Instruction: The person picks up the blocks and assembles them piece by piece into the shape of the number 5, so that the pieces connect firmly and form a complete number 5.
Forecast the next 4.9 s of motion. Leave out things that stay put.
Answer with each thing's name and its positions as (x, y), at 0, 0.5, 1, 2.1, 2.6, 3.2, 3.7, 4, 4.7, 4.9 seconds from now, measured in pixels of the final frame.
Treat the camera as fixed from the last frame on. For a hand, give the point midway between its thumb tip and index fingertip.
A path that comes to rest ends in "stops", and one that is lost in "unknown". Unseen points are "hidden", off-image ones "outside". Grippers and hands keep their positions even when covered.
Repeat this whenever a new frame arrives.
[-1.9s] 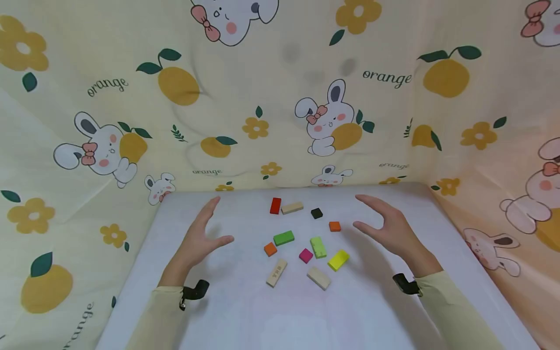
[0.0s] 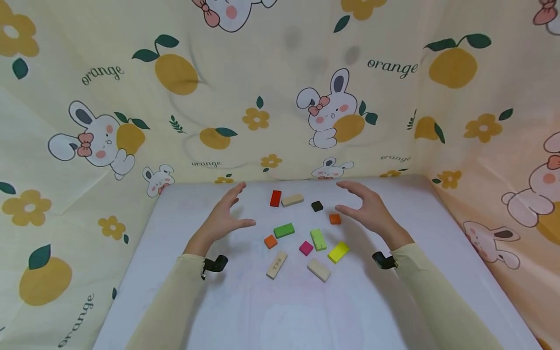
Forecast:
left hand: (257, 201) (261, 200) (263, 200) (273, 199) (278, 199) (282, 197) (282, 198) stops
right hand: (341, 195) (337, 193) (332, 194) (318, 194) (313, 193) (305, 196) stops

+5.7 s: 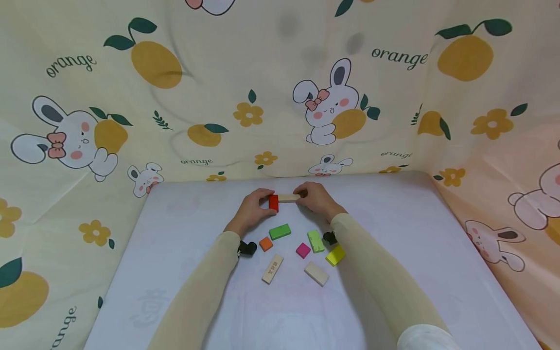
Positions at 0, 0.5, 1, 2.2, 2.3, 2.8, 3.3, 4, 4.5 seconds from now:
right hand: (300, 197) (300, 197) (300, 197) (308, 191) (312, 190) (320, 196) stops

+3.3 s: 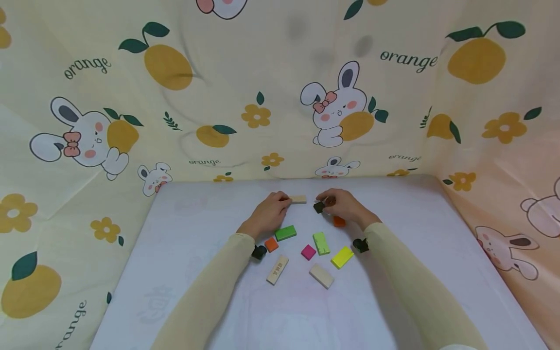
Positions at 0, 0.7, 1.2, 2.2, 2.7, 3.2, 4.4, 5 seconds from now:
black square block: (319, 207) (319, 206) (317, 203) (312, 200) (311, 200) (311, 199) (311, 200) hidden
right hand: (325, 204) (325, 206) (323, 202) (318, 199) (316, 199) (315, 199) (317, 190) (304, 192)

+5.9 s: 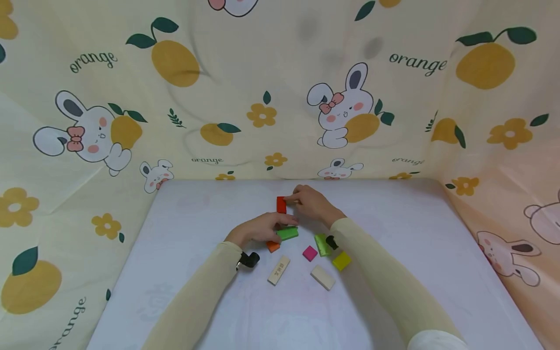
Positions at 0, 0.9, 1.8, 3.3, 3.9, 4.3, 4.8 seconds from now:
green rectangular block: (287, 232) (286, 225) (280, 220) stops
left hand: (296, 232) (295, 225) (291, 221) stops
right hand: (296, 201) (297, 201) (297, 201) (296, 201) (295, 228) (288, 257) (284, 266)

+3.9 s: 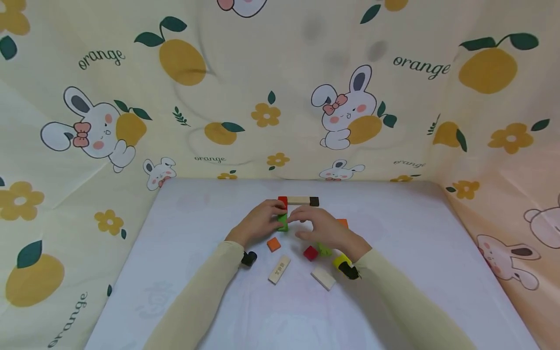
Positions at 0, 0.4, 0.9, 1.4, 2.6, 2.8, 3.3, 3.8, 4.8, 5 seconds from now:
long wooden block with printed characters: (279, 270) (279, 270) (278, 271) (279, 267) (298, 221) (300, 221) (300, 225) stops
right hand: (297, 227) (289, 257) (285, 265) (286, 262) (307, 223) (309, 223) stops

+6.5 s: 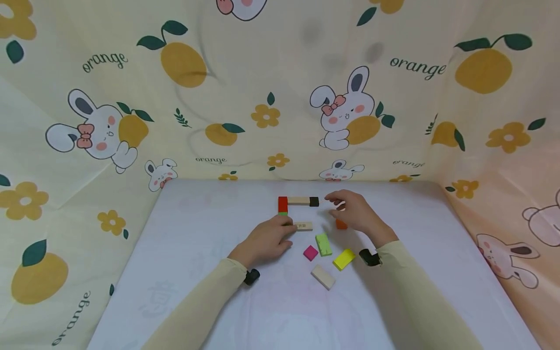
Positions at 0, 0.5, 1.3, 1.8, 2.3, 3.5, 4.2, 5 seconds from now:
orange square block: (341, 225) (341, 225) (341, 223) (334, 219) (326, 220) (317, 226) stops
right hand: (332, 206) (348, 218) (346, 223) (338, 220) (330, 220) (320, 228) (327, 230) (326, 247)

